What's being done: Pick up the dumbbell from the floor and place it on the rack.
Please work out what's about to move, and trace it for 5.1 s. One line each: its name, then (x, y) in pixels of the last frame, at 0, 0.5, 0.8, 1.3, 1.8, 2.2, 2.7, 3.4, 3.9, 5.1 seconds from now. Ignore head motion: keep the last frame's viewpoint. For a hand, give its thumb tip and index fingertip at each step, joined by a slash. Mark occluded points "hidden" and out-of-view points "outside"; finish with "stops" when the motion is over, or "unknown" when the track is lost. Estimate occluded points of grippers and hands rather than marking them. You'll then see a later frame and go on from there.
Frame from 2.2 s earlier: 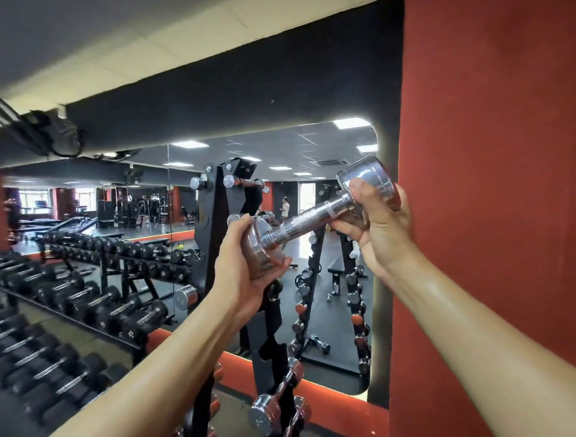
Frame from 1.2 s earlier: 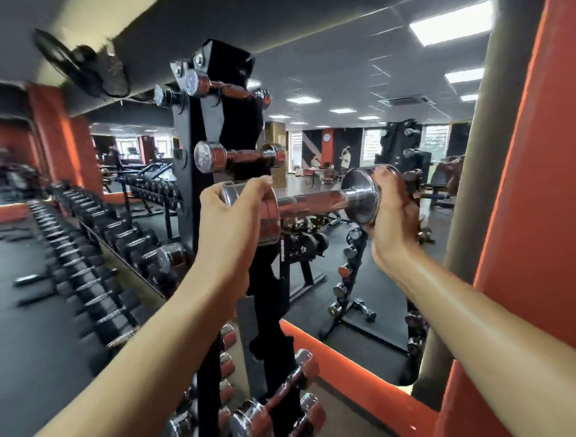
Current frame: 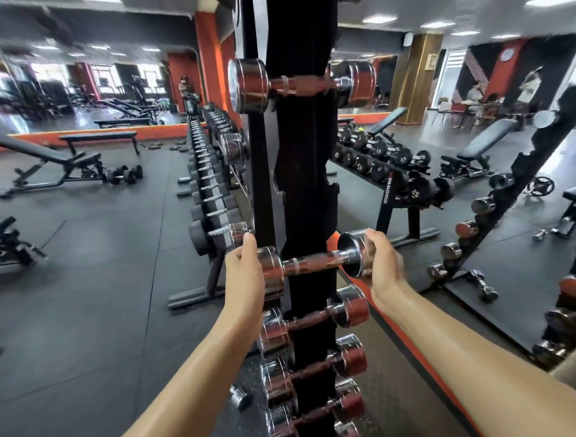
left hand: (248, 225)/(261, 238) (251, 231)/(260, 244) (257, 238)/(262, 248) (241, 175)/(240, 171) (71, 87)/(64, 70) outside unknown
right hand: (367, 233)/(372, 250) (353, 231)/(348, 241) (352, 229)/(346, 244) (376, 155)/(376, 157) (255, 51)/(267, 53) outside outside outside outside outside

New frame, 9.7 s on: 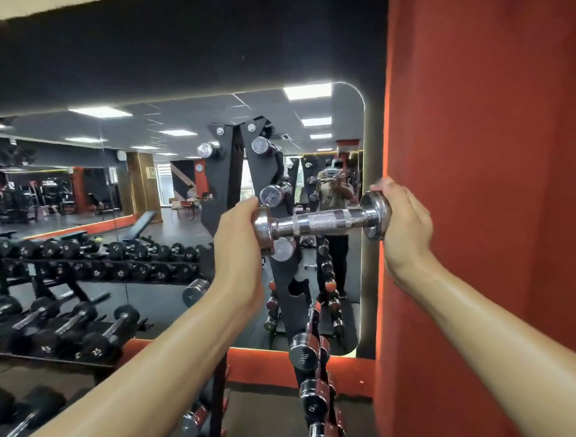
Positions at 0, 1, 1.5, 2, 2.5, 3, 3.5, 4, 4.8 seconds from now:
chrome 3 kg dumbbell: (320, 222) (351, 239) (307, 273) (305, 280) stops
left hand: (261, 203)/(284, 210) (319, 235)/(316, 240) (281, 277)/(281, 281) (285, 273)/(283, 279) (295, 258)/(296, 255) (324, 221)/(321, 219) (333, 231)/(333, 229) (326, 240)/(333, 235) (278, 247)/(290, 243)
right hand: (380, 179)/(367, 187) (358, 217)/(353, 218) (303, 250)/(301, 255) (294, 256)/(293, 267) (318, 229)/(312, 235) (319, 217)/(317, 221) (310, 229)/(311, 229) (283, 248)/(280, 243) (270, 251)/(268, 248)

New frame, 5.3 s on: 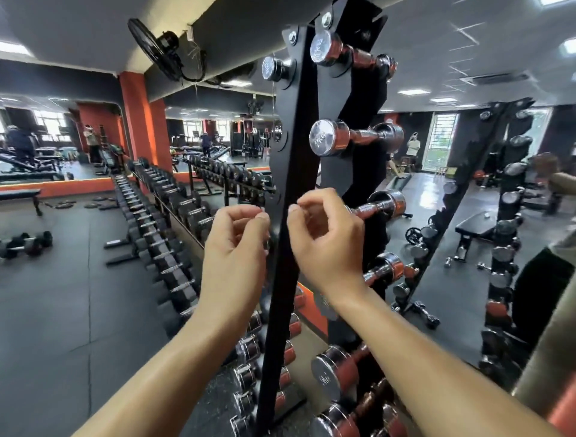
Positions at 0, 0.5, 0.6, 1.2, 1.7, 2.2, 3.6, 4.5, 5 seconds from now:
chrome 3 kg dumbbell: (371, 278) (366, 281) (365, 281) (363, 284) (411, 232) (255, 192) (273, 173) (309, 208) (309, 214)
left hand: (262, 213)/(265, 209) (370, 284)/(329, 277) (364, 274)/(333, 276) (355, 284)/(335, 276) (381, 229)/(365, 220) (158, 165)/(163, 180) (271, 146)/(276, 155) (323, 168)/(313, 180) (240, 115)/(234, 114)
right hand: (297, 206)/(300, 206) (403, 259)/(415, 255) (394, 255)/(404, 252) (379, 252)/(381, 253) (449, 199)/(447, 192) (339, 130)/(356, 123) (247, 157)/(250, 153) (263, 175)/(263, 172) (226, 120)/(224, 123)

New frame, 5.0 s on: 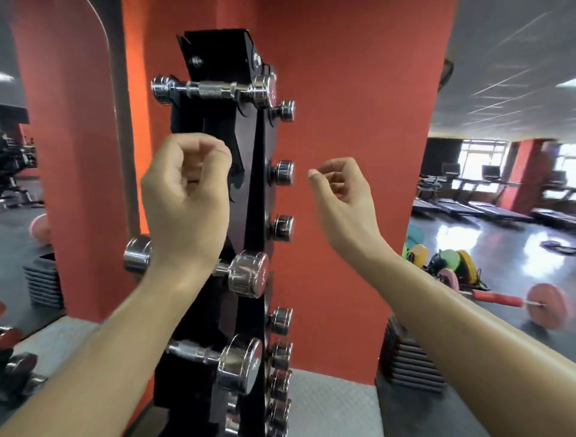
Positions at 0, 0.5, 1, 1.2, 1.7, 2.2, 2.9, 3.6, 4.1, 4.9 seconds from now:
left hand: (218, 146)/(225, 144) (486, 177)/(491, 166) outside outside outside outside outside outside outside outside
right hand: (313, 167)/(317, 173) (508, 187)/(514, 183) outside outside outside outside outside outside outside outside

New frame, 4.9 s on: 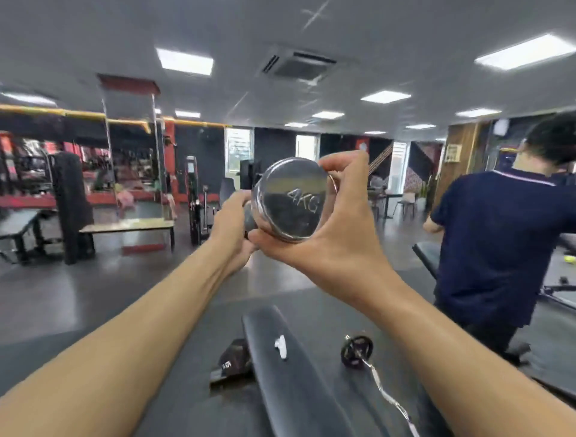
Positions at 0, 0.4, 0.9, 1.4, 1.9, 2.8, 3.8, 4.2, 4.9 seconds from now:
chrome 4 kg dumbbell: (286, 202) outside outside hidden hidden hidden hidden hidden hidden
left hand: (261, 197)/(269, 199) outside (312, 1)/(404, 17) unknown
right hand: (259, 241)/(316, 175) outside unknown

